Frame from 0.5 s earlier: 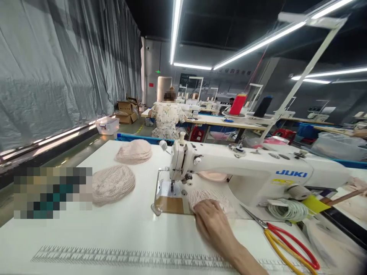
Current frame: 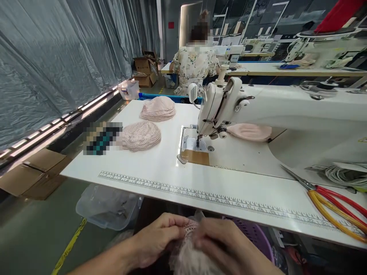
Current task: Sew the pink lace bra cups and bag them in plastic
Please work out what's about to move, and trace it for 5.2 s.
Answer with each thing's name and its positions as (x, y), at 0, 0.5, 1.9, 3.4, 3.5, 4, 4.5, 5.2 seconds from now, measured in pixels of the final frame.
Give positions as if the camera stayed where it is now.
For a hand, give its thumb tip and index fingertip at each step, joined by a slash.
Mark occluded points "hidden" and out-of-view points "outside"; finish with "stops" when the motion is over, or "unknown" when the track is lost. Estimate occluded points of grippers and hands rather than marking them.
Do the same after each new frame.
pink lace bra cup with sheer mesh: (192, 252) (181, 253) (178, 249) (178, 252) (178, 252) (181, 258) (178, 258) (182, 262)
right hand: (198, 243)/(199, 258) (185, 235)/(189, 242) (195, 261)/(193, 249) (189, 274)/(186, 257) outside/(186, 258) (192, 265)/(187, 267) outside/(190, 268) (197, 273)/outside

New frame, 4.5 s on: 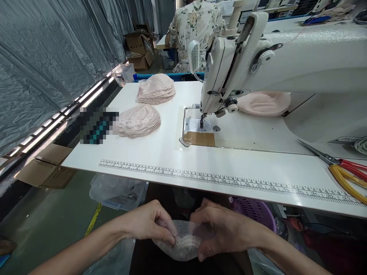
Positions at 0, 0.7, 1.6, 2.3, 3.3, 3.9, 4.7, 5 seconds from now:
pink lace bra cup with sheer mesh: (183, 241) (188, 246) (185, 243) (185, 237) (189, 238) (189, 240) (186, 235) (188, 234)
left hand: (178, 245)/(179, 241) (174, 248)/(175, 246) (181, 251)/(183, 244) (178, 249)/(179, 236) (188, 250)/(183, 244) (190, 252)/(179, 247) (183, 246)/(181, 238) (186, 239)/(183, 240)
right hand: (201, 262)/(198, 245) (205, 250)/(197, 253) (196, 259)/(198, 252) (192, 245)/(203, 246) (196, 247)/(210, 245) (203, 252)/(206, 242) (200, 243)/(199, 241) (201, 246)/(198, 241)

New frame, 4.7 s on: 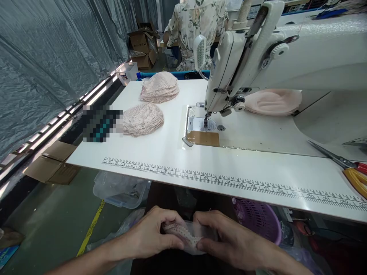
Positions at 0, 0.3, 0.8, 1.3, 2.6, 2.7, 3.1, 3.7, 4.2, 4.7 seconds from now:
pink lace bra cup with sheer mesh: (188, 236) (190, 235) (189, 235) (190, 239) (185, 240) (184, 241) (186, 242) (179, 238) (179, 244) (165, 194)
left hand: (185, 247)/(184, 239) (188, 240)/(185, 241) (188, 235)/(175, 244) (188, 234)/(169, 243) (178, 249)/(179, 244) (178, 254)/(180, 247) (182, 250)/(184, 243) (170, 242)/(170, 240) (165, 252)/(163, 246) (162, 187)/(164, 188)
right hand: (203, 245)/(202, 243) (204, 248)/(200, 242) (198, 238)/(203, 243) (189, 232)/(196, 237) (199, 255)/(200, 254) (198, 255)/(200, 253) (200, 255)/(197, 250) (196, 257)/(193, 244) (196, 255)/(195, 253) unknown

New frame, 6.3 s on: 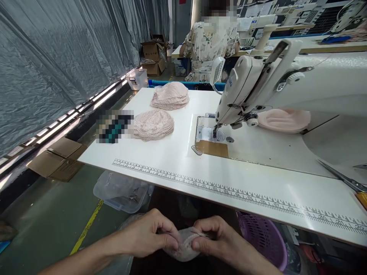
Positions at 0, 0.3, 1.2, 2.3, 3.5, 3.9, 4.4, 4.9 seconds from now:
pink lace bra cup with sheer mesh: (186, 244) (184, 246) (184, 251) (188, 249) (195, 254) (195, 260) (189, 257) (191, 259)
left hand: (176, 246)/(185, 252) (177, 243)/(183, 249) (176, 250)/(182, 252) (175, 250)/(182, 249) (187, 271)/(193, 257) (181, 270)/(188, 260) (175, 265)/(184, 258) (176, 264)/(185, 258)
right hand: (190, 245)/(196, 254) (190, 243)/(197, 251) (199, 246)/(202, 252) (207, 239)/(208, 246) (207, 243)/(205, 249) (208, 249)/(204, 255) (210, 265)/(198, 250) (209, 259)/(201, 256)

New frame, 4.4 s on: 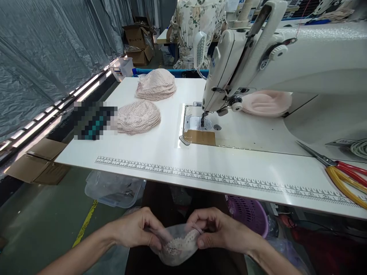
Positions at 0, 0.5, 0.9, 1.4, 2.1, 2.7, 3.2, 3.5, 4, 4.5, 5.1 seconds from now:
pink lace bra cup with sheer mesh: (178, 244) (180, 246) (179, 244) (185, 239) (188, 236) (188, 238) (185, 239) (187, 233) (188, 233) (185, 237) (179, 234)
left hand: (166, 253)/(174, 246) (166, 253)/(175, 245) (164, 254)/(171, 246) (173, 249)/(180, 240) (181, 240)/(183, 240) (178, 251)/(183, 245) (177, 246)/(183, 240) (181, 232)/(182, 234) (178, 247)/(182, 238) (175, 254)/(180, 241) (180, 234)/(174, 228)
right hand: (198, 249)/(187, 236) (197, 243)/(190, 241) (193, 232)/(192, 238) (192, 229)/(192, 234) (192, 225)/(193, 235) (194, 221)/(195, 234) (190, 215)/(196, 230) (193, 214)/(197, 228) (195, 216)/(197, 228) (194, 220)/(196, 232) (192, 238)/(188, 216)

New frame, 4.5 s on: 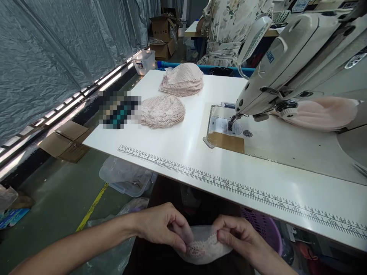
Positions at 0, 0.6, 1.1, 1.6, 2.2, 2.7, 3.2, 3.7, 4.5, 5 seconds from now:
pink lace bra cup with sheer mesh: (202, 245) (195, 239) (216, 230) (294, 184) outside (298, 244) (291, 244) (287, 242) (271, 249) (275, 245)
pink lace cup panel: hidden hidden (165, 230) (159, 128) (165, 116) stops
left hand: (192, 261)/(195, 247) (199, 241)/(190, 233) (209, 208)/(188, 218) (190, 73)/(173, 95) unknown
right hand: (215, 230)/(214, 242) (209, 247)/(204, 222) (254, 234)/(245, 236) outside/(351, 173) outside/(360, 193) (338, 259)/(323, 271) unknown

